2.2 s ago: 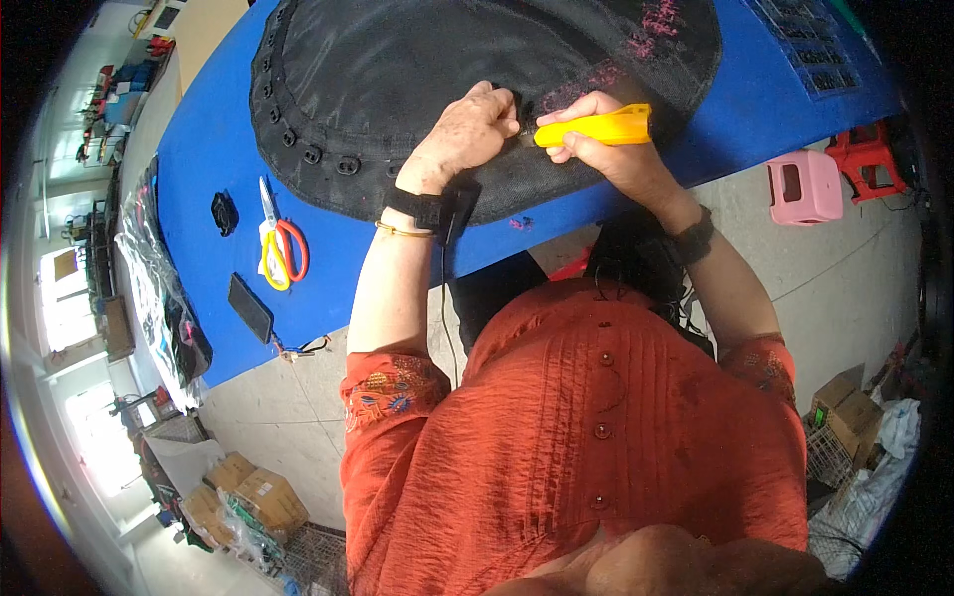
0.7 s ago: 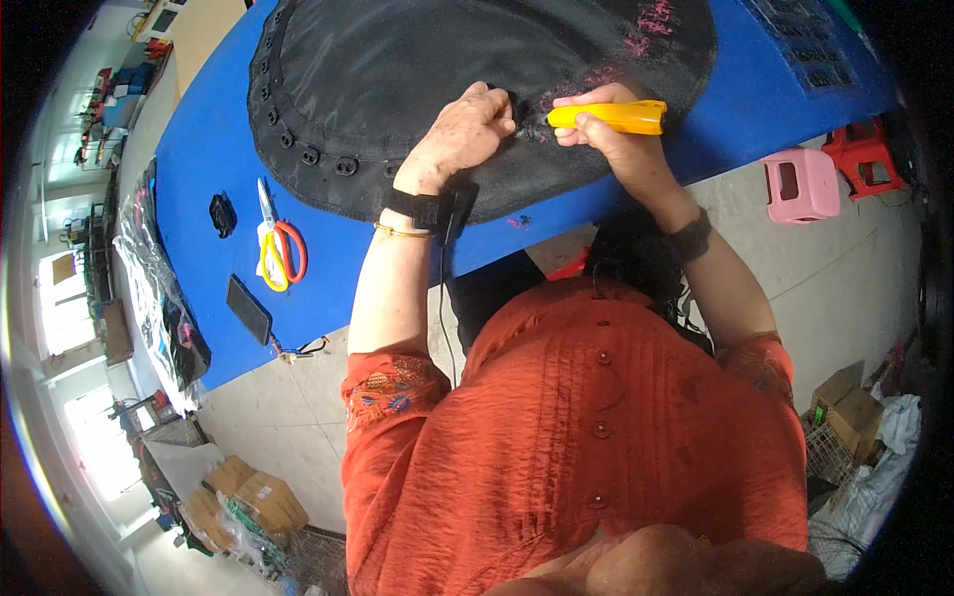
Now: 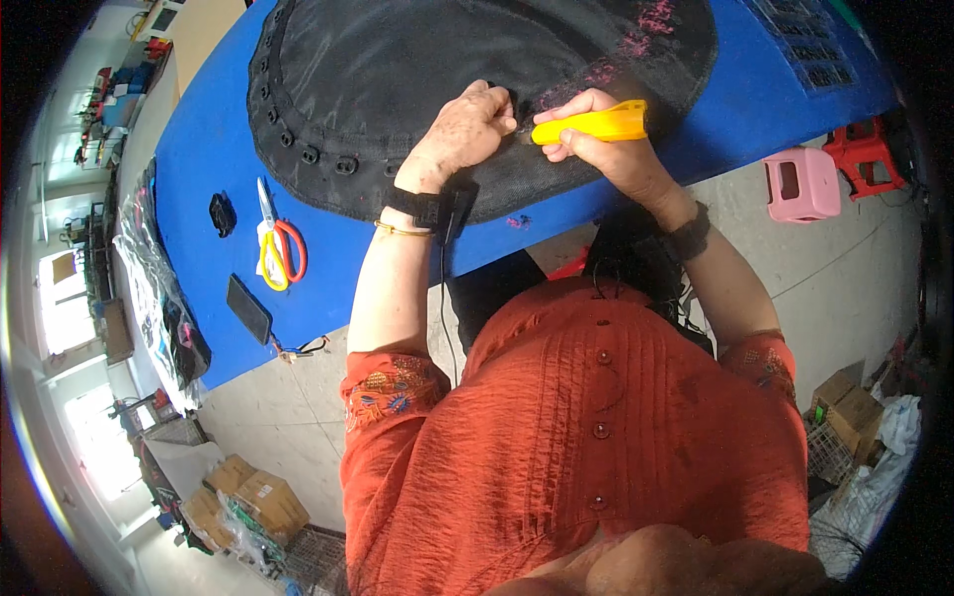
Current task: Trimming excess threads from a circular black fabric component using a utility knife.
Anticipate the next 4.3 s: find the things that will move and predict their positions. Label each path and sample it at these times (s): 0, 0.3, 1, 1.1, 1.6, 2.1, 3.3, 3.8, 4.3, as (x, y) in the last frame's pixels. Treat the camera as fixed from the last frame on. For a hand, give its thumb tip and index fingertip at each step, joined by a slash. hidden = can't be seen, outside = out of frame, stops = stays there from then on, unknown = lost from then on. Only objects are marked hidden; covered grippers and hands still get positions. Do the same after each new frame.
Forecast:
yellow utility knife: (592, 125) (590, 126) (610, 113) (611, 115) (620, 110) (618, 109) (609, 110) (609, 106) (621, 105)
left hand: (510, 122)/(504, 114) (510, 123)/(503, 115) (510, 123)/(503, 117) (515, 124)/(508, 118) (513, 95)/(503, 92) unknown
right hand: (566, 134)/(556, 121) (561, 134)/(553, 123) (582, 114)/(578, 99) (585, 114)/(580, 101) (599, 104)/(593, 94) (594, 103)/(589, 95) (587, 106)/(577, 99) (584, 103)/(575, 94) (595, 91)/(596, 80)

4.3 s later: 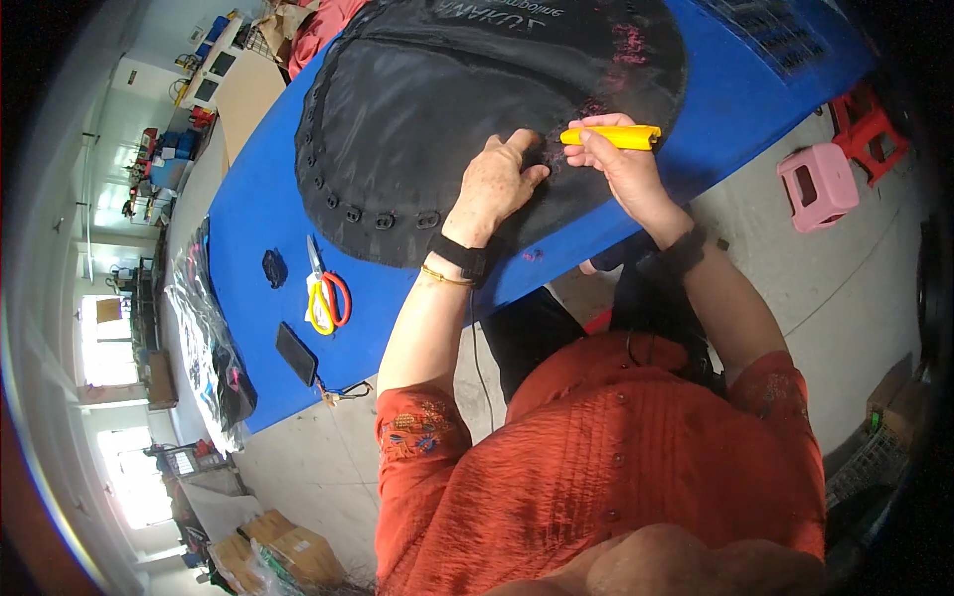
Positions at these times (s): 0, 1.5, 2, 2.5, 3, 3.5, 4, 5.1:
yellow utility knife: (611, 137) (588, 156) (578, 167) (573, 168) (574, 168) (577, 173) stops
left hand: (544, 172)/(528, 141) (509, 162)/(508, 172) (513, 166)/(507, 174) (512, 170)/(507, 175) (512, 169)/(507, 175) (507, 169)/(506, 175) (510, 168)/(505, 173) (526, 173)/(515, 183)
right hand: (586, 129)/(586, 119) (563, 166)/(559, 140) (563, 181)/(560, 150) (566, 184)/(557, 155) (566, 184)/(557, 156) (568, 186)/(561, 161) stops

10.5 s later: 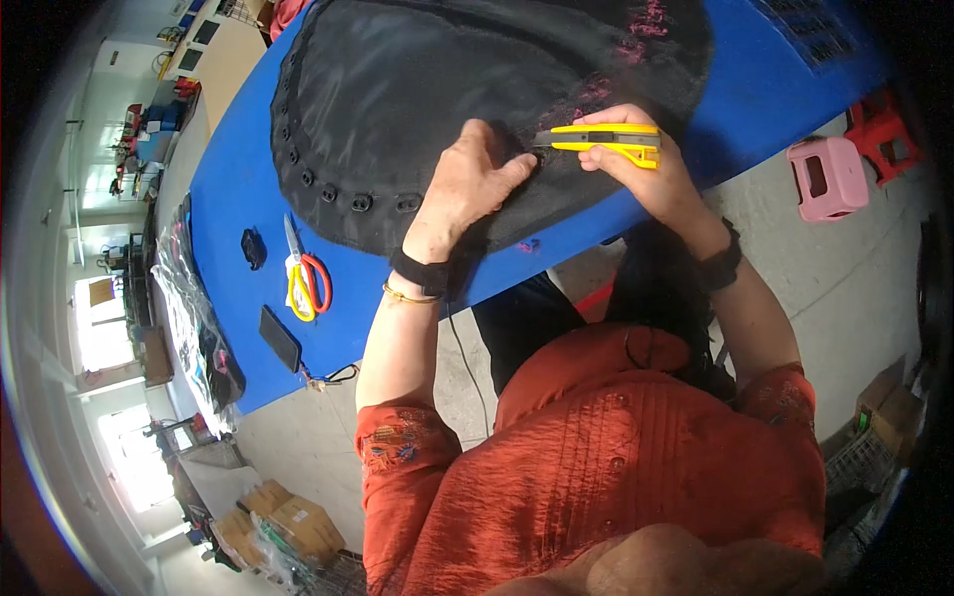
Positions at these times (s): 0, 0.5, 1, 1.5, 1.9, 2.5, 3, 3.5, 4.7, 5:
yellow utility knife: (602, 139) (602, 140) (601, 153) (594, 168) (587, 175) (590, 174) (585, 173) (587, 172) (593, 165) (588, 157)
left hand: (525, 157)/(493, 155) (520, 160)/(508, 163) (518, 157)/(509, 161) (518, 157)/(509, 160) (525, 150)/(511, 155) (514, 147)/(511, 151) (509, 146)/(508, 147) stops
right hand: (592, 156)/(587, 128) (592, 156)/(587, 130) (591, 168)/(588, 140) (574, 182)/(582, 150) (570, 186)/(576, 154) (573, 185)/(579, 152) (572, 186)/(574, 154) (573, 185)/(574, 153) (578, 180)/(582, 149) (574, 171)/(574, 137)

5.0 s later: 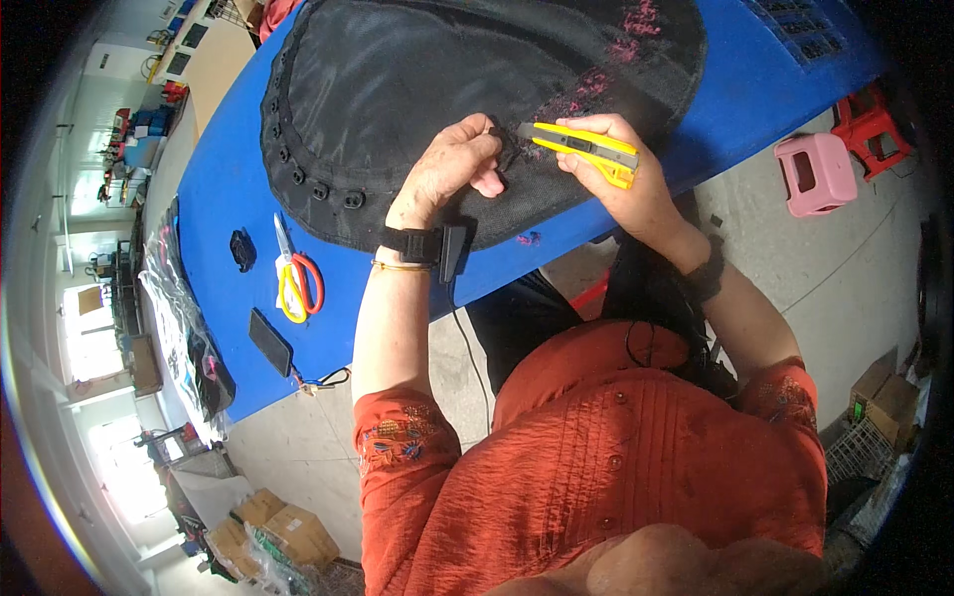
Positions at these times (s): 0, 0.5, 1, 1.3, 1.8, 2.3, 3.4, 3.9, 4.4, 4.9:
yellow utility knife: (584, 149) (579, 150) (580, 152) (583, 168) (633, 117) (618, 108) (633, 108) (631, 110) (628, 113) (622, 116)
left hand: (498, 143)/(499, 149) (498, 142)/(498, 147) (497, 145)/(495, 149) (495, 142)/(494, 145) (505, 140)/(507, 138) (502, 125)/(506, 124) (511, 125)/(513, 128) (516, 125)/(516, 126) (515, 129)/(514, 127) (510, 130)/(508, 131)
right hand: (571, 163)/(571, 130) (567, 166)/(565, 133) (567, 172)/(565, 143) (573, 187)/(567, 156) (625, 121)/(620, 96) (615, 107)/(606, 91) (636, 107)/(629, 92) (634, 108)/(625, 92) (630, 112)/(621, 96) (624, 117)/(615, 97)

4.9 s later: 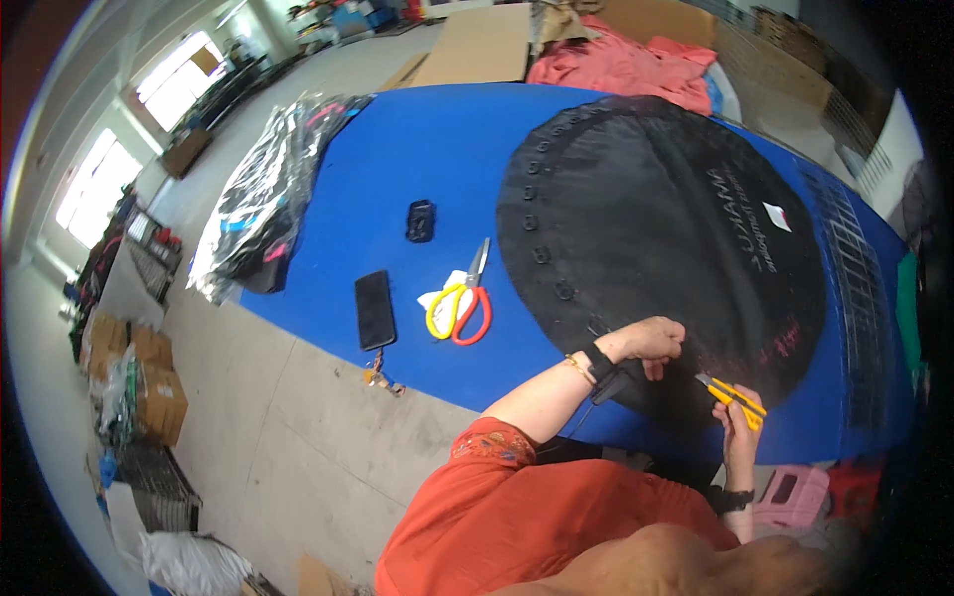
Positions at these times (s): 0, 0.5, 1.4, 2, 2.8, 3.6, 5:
yellow utility knife: (733, 399) (727, 403) (725, 403) (721, 401) (713, 375) stops
left hand: (675, 354)/(673, 352) (671, 357)/(667, 355) (667, 352)/(659, 350) (669, 344)/(658, 348) (666, 340)/(661, 347) (666, 339)/(661, 345) (661, 333)/(656, 339)
right hand: (735, 401)/(738, 385) (729, 405)/(732, 392) (721, 406)/(723, 393) (721, 401)/(721, 389) (712, 379)/(714, 362) stops

